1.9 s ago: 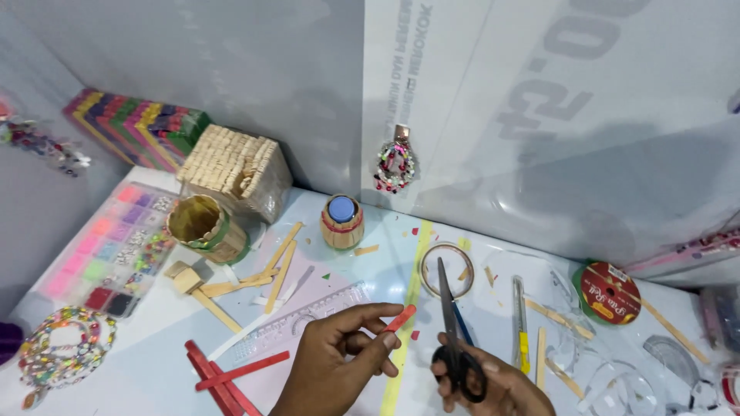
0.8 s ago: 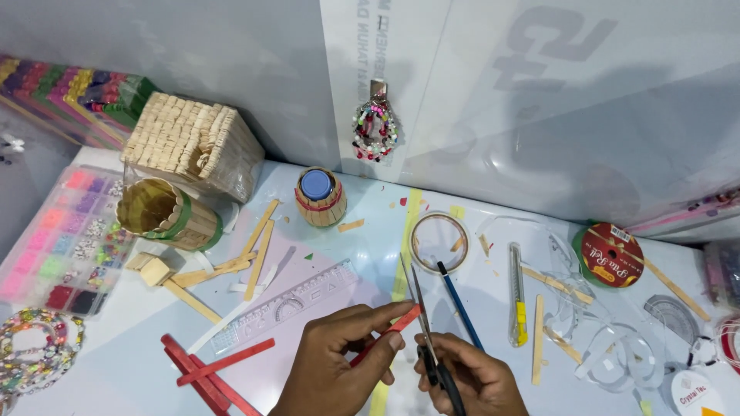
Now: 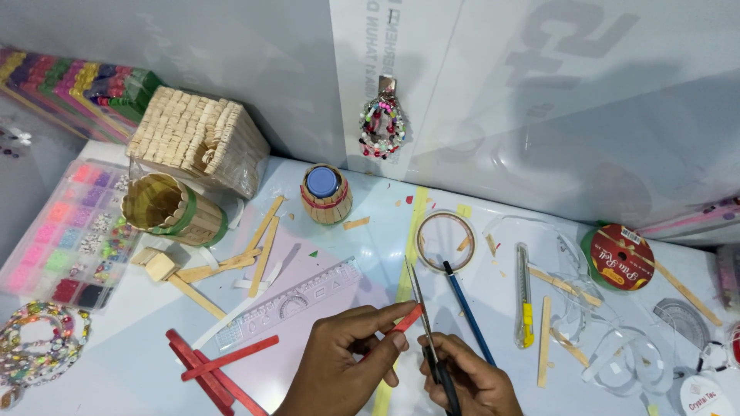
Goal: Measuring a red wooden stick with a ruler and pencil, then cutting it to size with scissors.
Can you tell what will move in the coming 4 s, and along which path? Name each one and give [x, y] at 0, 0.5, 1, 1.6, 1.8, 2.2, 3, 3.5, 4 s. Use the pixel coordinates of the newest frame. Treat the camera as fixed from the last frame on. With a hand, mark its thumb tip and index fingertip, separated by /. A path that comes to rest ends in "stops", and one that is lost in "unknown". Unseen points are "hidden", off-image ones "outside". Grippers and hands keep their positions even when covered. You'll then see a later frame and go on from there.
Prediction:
black-handled scissors: [431, 346] [427, 351] [421, 352] [420, 353] [419, 354] [416, 353] [434, 334] [439, 330] [437, 344]
red wooden stick: [393, 330] [384, 346] [365, 371] [364, 377] [363, 377] [360, 377] [396, 323] [397, 321] [378, 337]
left hand: [406, 338]/[419, 302] [403, 315]/[409, 320] [403, 317]/[407, 327] [404, 322]/[409, 333] [401, 322]/[407, 332] [401, 321]/[403, 335] [406, 317]/[403, 287] stops
right hand: [431, 373]/[419, 341] [424, 388]/[425, 339] [420, 384]/[415, 347] [418, 388]/[408, 348] [418, 389]/[414, 343] [413, 391]/[408, 345] [425, 365]/[423, 326] [419, 364]/[426, 320] [434, 371]/[424, 337]

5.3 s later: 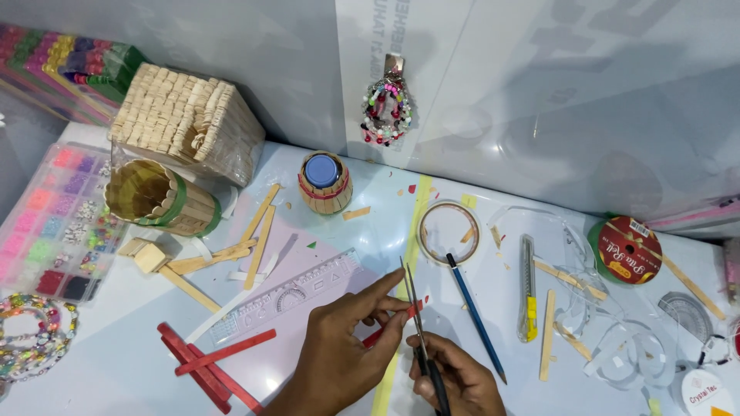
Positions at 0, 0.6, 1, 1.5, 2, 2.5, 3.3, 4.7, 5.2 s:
red wooden stick: [377, 335] [376, 336] [391, 322] [403, 318] [398, 307] [406, 314] stops
left hand: [403, 317]/[399, 268] [403, 314]/[398, 263] [401, 317]/[398, 266] [406, 316]/[397, 266] [400, 312]/[401, 277] [409, 324]/[414, 298] [409, 326]/[416, 298] [410, 327]/[416, 294] [415, 329]/[415, 304]

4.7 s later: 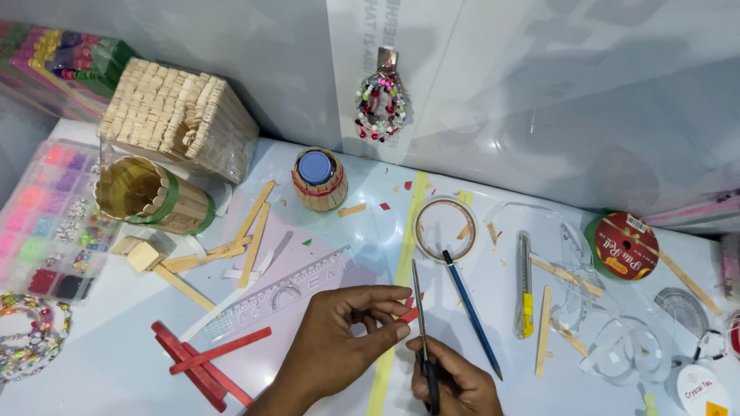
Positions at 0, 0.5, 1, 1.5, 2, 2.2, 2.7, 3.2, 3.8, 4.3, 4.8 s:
red wooden stick: [405, 318] [405, 317] [405, 319] [404, 318] [408, 316] [408, 317] [409, 322] [409, 322] [403, 324] [399, 305] [365, 275]
left hand: [406, 325]/[413, 292] [411, 327]/[412, 302] [413, 330]/[411, 294] [410, 329]/[407, 290] [412, 323]/[407, 303] [406, 317]/[407, 315] [407, 321]/[412, 322] [408, 321]/[412, 321] [404, 323]/[404, 330] [397, 303]/[402, 299] [359, 276]/[367, 268]
right hand: [420, 378]/[408, 343] [419, 382]/[407, 347] [417, 383]/[404, 346] [417, 385]/[405, 348] [413, 383]/[404, 346] [411, 382]/[402, 349] [414, 383]/[402, 349] [414, 382]/[405, 350] [410, 383]/[397, 359] [425, 365]/[410, 337] [434, 350]/[436, 342]

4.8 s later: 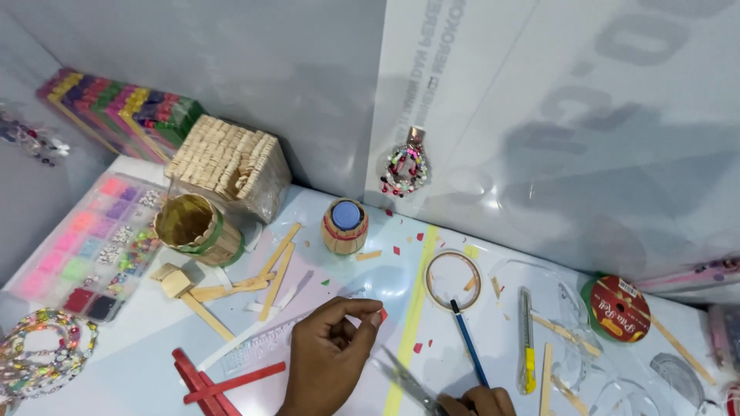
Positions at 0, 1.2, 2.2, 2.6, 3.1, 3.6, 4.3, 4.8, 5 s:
black-handled scissors: [425, 400] [414, 406] [414, 406] [414, 406] [414, 406] [445, 413] [471, 393] [466, 380] [468, 378]
red wooden stick: [380, 315] [384, 317] [372, 310] [366, 303] [391, 326] [386, 350] [403, 369] stops
thin tape roll: [452, 280] [452, 280] [451, 284] [446, 261] stops
left hand: [376, 316]/[383, 310] [379, 317]/[387, 313] [369, 310]/[373, 296] [359, 303]/[363, 286] [390, 325]/[392, 308] [399, 339]/[403, 317] [421, 359]/[423, 335] stops
right hand: [436, 401]/[438, 393] [377, 247]/[388, 213] [442, 287]/[436, 274] [425, 288]/[430, 287] [460, 395]/[468, 378] outside/[441, 413] outside/[435, 407] outside/[424, 404] outside/[424, 402]

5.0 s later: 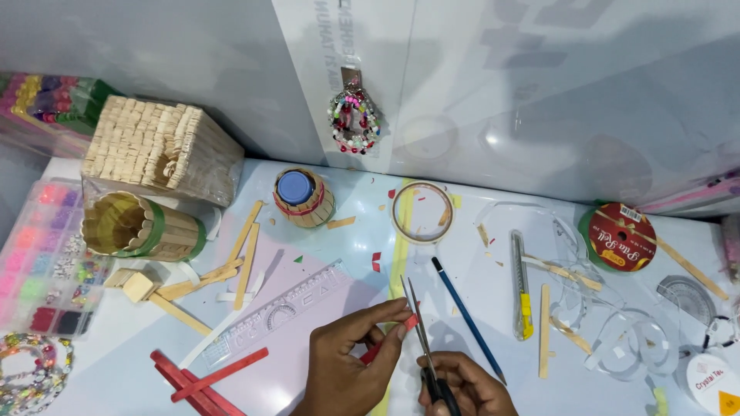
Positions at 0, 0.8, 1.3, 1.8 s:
left hand: [403, 327]/[406, 302] [411, 334]/[414, 304] [414, 336]/[417, 304] [414, 339]/[419, 307]

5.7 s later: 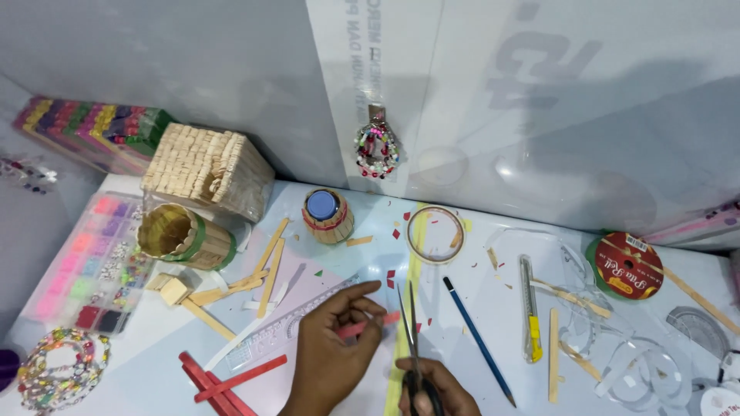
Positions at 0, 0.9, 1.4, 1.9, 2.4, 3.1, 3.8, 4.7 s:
black-handled scissors: [415, 363] [398, 338] [396, 340] [394, 339] [393, 338] [391, 339] [392, 346] [392, 350]
right hand: [412, 381]/[394, 359] [396, 364]/[382, 337] [392, 366]/[378, 338] [392, 368]/[379, 337] [392, 368]/[378, 338] [392, 369]/[378, 338] [383, 377]/[378, 350] [389, 373]/[377, 356]

